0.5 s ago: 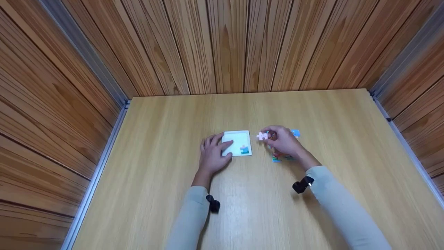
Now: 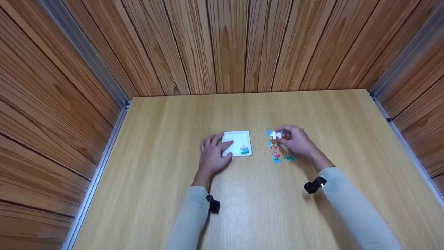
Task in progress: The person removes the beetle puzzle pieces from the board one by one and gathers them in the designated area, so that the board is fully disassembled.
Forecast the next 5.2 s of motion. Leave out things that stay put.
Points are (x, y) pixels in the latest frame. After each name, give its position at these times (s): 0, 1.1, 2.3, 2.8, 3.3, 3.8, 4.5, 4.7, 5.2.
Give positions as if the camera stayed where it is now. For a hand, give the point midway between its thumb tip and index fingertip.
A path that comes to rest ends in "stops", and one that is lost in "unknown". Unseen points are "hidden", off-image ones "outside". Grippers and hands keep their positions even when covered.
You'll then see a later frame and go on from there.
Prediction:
pink puzzle piece: (275, 135) (298, 140) (299, 144) stops
right hand: (280, 136) (303, 141) (304, 144) (304, 144) (300, 142) (285, 138) (262, 138) (257, 139) (248, 141)

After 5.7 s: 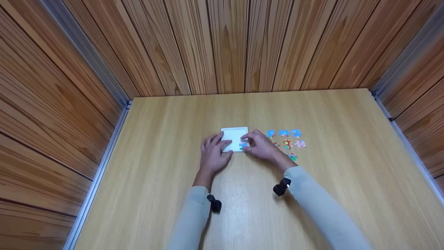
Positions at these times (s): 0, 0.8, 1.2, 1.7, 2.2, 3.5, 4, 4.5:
blue and green corner puzzle piece: (243, 146) (243, 145) (244, 146) (245, 147) (251, 146) (283, 141) (295, 144) (304, 149)
right hand: (245, 145) (246, 148) (247, 148) (247, 148) (254, 147) (286, 143) (298, 145) (307, 149)

